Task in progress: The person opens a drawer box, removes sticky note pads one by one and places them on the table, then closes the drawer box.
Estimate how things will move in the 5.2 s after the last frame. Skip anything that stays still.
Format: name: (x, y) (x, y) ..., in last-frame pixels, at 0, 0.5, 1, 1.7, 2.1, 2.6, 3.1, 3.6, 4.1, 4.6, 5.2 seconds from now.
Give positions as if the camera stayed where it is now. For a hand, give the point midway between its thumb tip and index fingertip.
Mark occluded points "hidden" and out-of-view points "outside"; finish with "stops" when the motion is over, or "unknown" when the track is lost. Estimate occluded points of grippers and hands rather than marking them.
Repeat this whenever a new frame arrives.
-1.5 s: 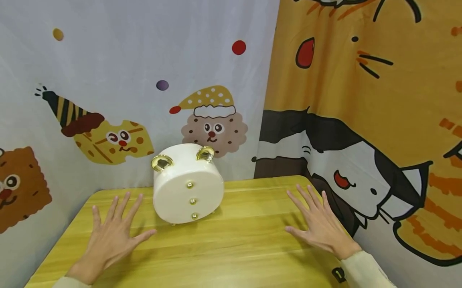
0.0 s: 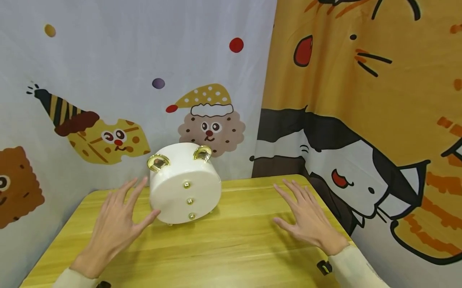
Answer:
left hand: (153, 197) (157, 193) (163, 190) (165, 187) (167, 186) stops
right hand: (276, 204) (270, 201) (264, 200) (259, 200) (258, 200) (255, 200) (251, 200) (247, 200) (241, 199) (236, 200) (226, 198)

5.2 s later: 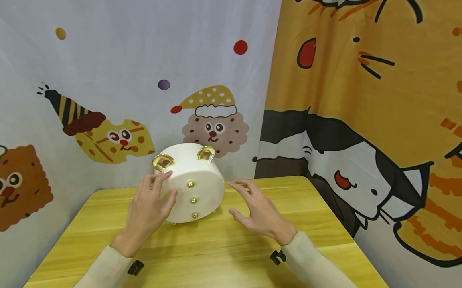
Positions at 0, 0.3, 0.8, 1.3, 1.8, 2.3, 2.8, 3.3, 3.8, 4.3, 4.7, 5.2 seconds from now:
right hand: (229, 198) (226, 197) (219, 193) (208, 190) (198, 188) (191, 188) stops

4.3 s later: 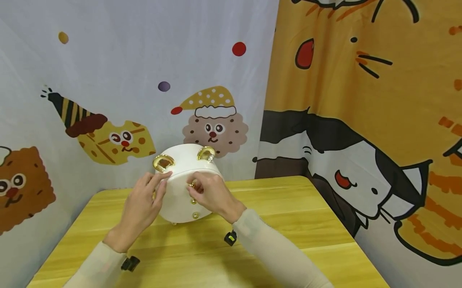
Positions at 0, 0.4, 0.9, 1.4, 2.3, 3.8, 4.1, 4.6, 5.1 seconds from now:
white drawer with gold knob: (188, 182) (188, 181) (188, 182) (188, 183) (189, 185) (190, 189) (189, 190) stops
right hand: (188, 187) (188, 187) (189, 188) (189, 188) (190, 192) (192, 199) (193, 200) (193, 203) (194, 205)

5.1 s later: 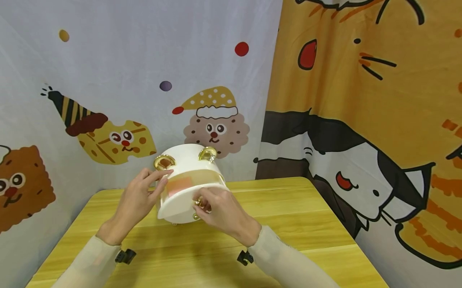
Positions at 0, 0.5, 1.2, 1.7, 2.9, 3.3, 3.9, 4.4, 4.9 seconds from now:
white drawer with gold knob: (192, 194) (192, 196) (193, 200) (193, 203) (196, 208) (196, 210) stops
right hand: (195, 206) (196, 208) (197, 214) (198, 219) (200, 227) (201, 229) (202, 231) (201, 232) (205, 227)

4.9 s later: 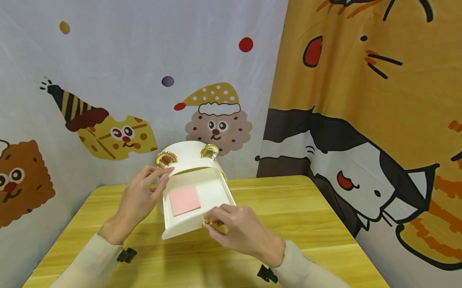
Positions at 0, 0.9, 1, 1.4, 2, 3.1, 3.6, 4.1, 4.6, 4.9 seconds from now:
right hand: (208, 226) (212, 213) (213, 210) (214, 195) (204, 184) (187, 191) (185, 202) (183, 208) stops

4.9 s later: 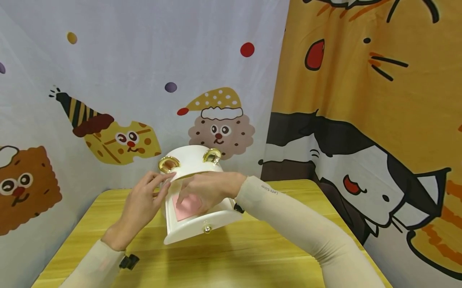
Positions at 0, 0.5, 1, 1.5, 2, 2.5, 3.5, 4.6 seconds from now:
pink sticky note pad: (188, 205) (190, 204) (192, 204) (192, 198) (196, 195) (199, 190) (209, 188) (226, 183)
right hand: (186, 213) (186, 213) (186, 212) (189, 206) (196, 202) (200, 197) (210, 195) (226, 189)

